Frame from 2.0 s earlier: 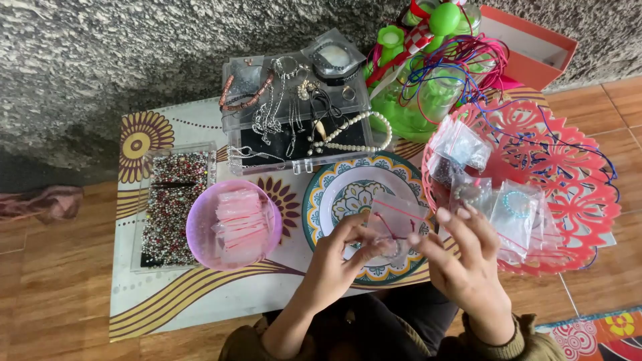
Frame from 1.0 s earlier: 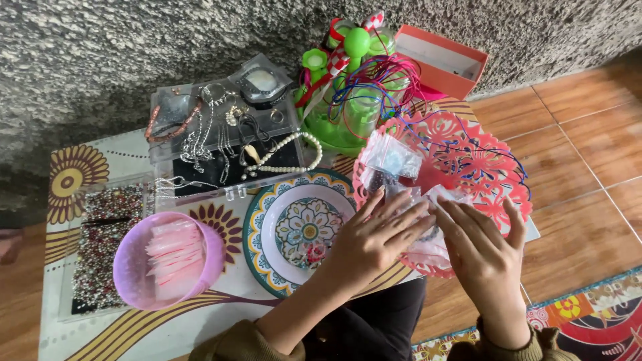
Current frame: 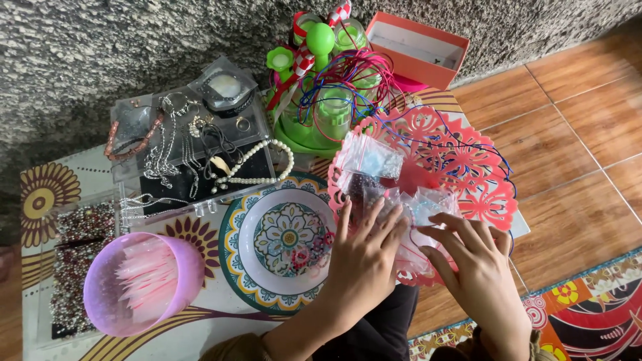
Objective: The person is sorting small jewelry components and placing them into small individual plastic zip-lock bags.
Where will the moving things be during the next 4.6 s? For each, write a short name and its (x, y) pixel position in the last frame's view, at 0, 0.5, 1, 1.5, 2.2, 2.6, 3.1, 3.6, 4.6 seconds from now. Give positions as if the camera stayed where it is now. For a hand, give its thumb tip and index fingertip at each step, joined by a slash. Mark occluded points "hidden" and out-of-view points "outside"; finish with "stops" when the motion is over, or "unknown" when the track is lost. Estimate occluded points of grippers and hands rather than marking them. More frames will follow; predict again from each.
zip bag with dark cord bracelet: (416, 233) (405, 229) (409, 220) stops
left hand: (393, 250)/(403, 220) (361, 261)/(378, 228) (238, 287)/(242, 250) (126, 326)/(112, 302) (127, 315)/(128, 326) (129, 306)/(117, 276) (120, 303)/(111, 275) (126, 295)/(121, 273) (149, 281)/(146, 284)
right hand: (423, 252)/(422, 230) (401, 245)/(403, 218) (282, 275)/(273, 247) (181, 301)/(155, 284) (164, 290)/(136, 267) (153, 291)/(138, 283) (167, 302)/(174, 289) (161, 316)/(157, 284) (131, 265)/(142, 269)

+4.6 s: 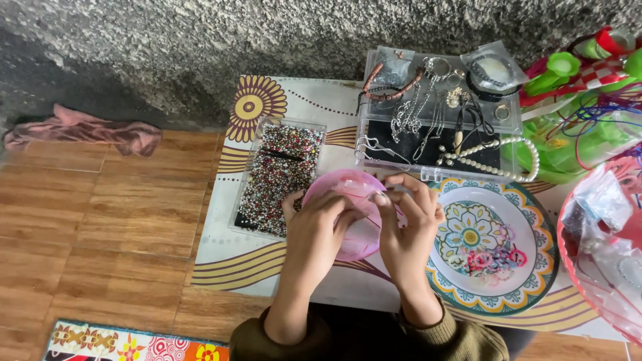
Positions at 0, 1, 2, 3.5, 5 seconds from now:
empty clear zip bag: (361, 206) (474, 286) (476, 319) hidden (384, 265)
left hand: (364, 213)/(358, 214) (437, 284)/(436, 256) (476, 330)/(468, 293) (427, 248)/(438, 231) (487, 265)/(478, 250)
right hand: (375, 193)/(373, 201) (487, 286)/(497, 272) (481, 324)/(489, 297) (446, 254)/(455, 241) (492, 279)/(491, 264)

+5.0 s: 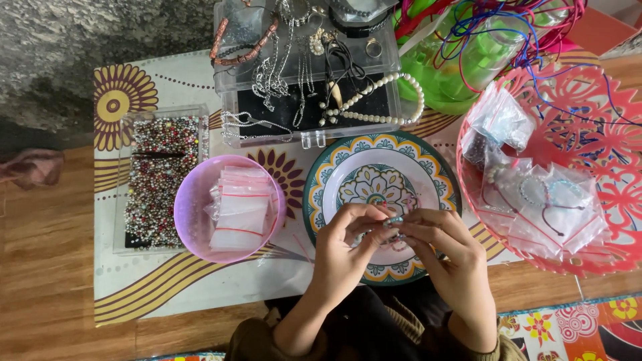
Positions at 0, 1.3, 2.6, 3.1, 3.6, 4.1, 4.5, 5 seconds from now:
teal and white beaded ring: (394, 221) (375, 228) (369, 206) (375, 209) (380, 211) (387, 213) (384, 226) (385, 228)
left hand: (392, 234)/(381, 220) (373, 233)/(365, 213) (366, 217)/(370, 204) (373, 219)/(381, 203) (367, 218)/(377, 203) (371, 231)/(380, 209) (372, 239)/(368, 219) (376, 238)/(376, 224)
right hand: (405, 243)/(400, 230) (388, 236)/(394, 230) (390, 181)/(392, 164) (390, 176)/(391, 160) (406, 191)/(406, 172) (401, 239)/(395, 204) (401, 236)/(408, 219) (394, 240)/(395, 223)

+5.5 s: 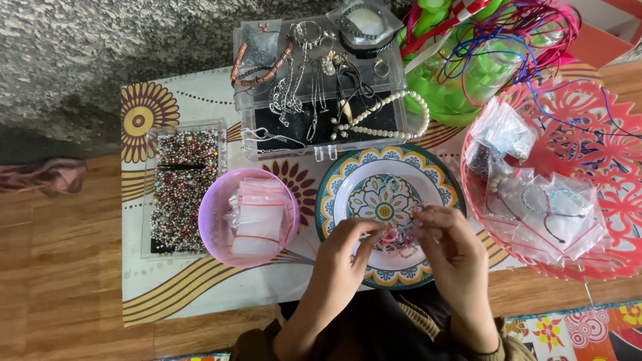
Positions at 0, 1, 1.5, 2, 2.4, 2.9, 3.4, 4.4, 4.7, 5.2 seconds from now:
red beaded ring: hidden hidden (384, 237) (386, 215) (392, 227) (397, 229) (398, 233) (397, 245) (391, 237) (378, 215)
left hand: (380, 242)/(381, 224) (378, 252)/(386, 250) (376, 237)/(377, 227) (380, 222)/(379, 205) (387, 231)/(385, 223) (389, 237)/(383, 231) (386, 244)/(394, 224) (395, 250)/(389, 248) (385, 241)/(381, 236) (369, 224)/(367, 206)
right hand: (416, 235)/(417, 221) (425, 236)/(422, 221) (424, 237)/(420, 221) (411, 238)/(416, 218) (401, 242)/(407, 223) (397, 245)/(406, 223) (403, 248)/(423, 221) (404, 253)/(422, 228) (394, 249)/(404, 227) (388, 226)/(394, 213)

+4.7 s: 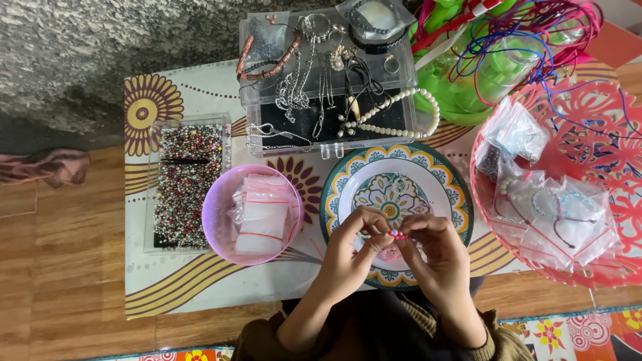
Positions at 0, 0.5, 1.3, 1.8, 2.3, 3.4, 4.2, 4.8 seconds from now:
red beaded ring: (397, 236) (383, 213) (372, 205) (380, 206) (371, 197) stops
left hand: (392, 239)/(387, 235) (375, 222)/(374, 204) (359, 219)/(368, 201) (372, 219)/(371, 210) (366, 208)/(367, 204) (383, 241)/(379, 225) (380, 234)/(385, 221) (376, 226)/(380, 210)
right hand: (399, 247)/(411, 226) (393, 224)/(401, 211) (423, 215)/(423, 207) (429, 218)/(427, 208) (432, 220)/(429, 210) (405, 249)/(414, 218) (404, 237)/(409, 222) (409, 232)/(401, 219)

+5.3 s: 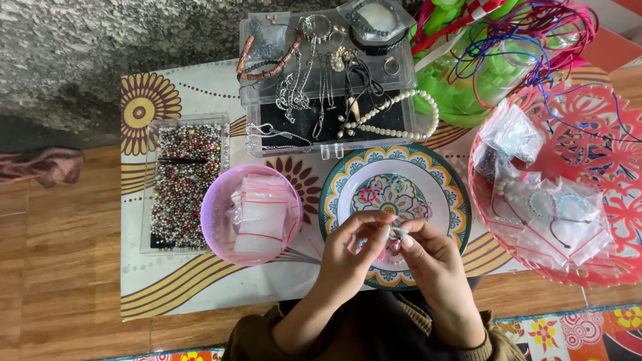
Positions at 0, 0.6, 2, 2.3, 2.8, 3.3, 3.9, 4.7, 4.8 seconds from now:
light blue beaded ring: (394, 231) (392, 235) (379, 241) (383, 229) (391, 237) (386, 243) (368, 247) (383, 198) (385, 199)
multicolored beaded ring: (395, 246) (393, 251) (386, 249) (393, 251) (403, 247) (397, 247) (384, 254) hidden hidden
left hand: (387, 236)/(393, 219) (383, 240)/(387, 226) (375, 239)/(378, 226) (380, 239)/(376, 222) (385, 245)/(380, 218) (389, 254)/(379, 218) (371, 255)/(359, 213) (381, 207)/(377, 174) (382, 210)/(389, 178)
right hand: (406, 241)/(397, 231) (404, 243)/(390, 240) (388, 256)/(383, 246) (399, 252)/(395, 240) (407, 248)/(405, 243) (397, 250)/(389, 231) (382, 260)/(386, 252) (408, 244)/(416, 210) (402, 255)/(408, 218)

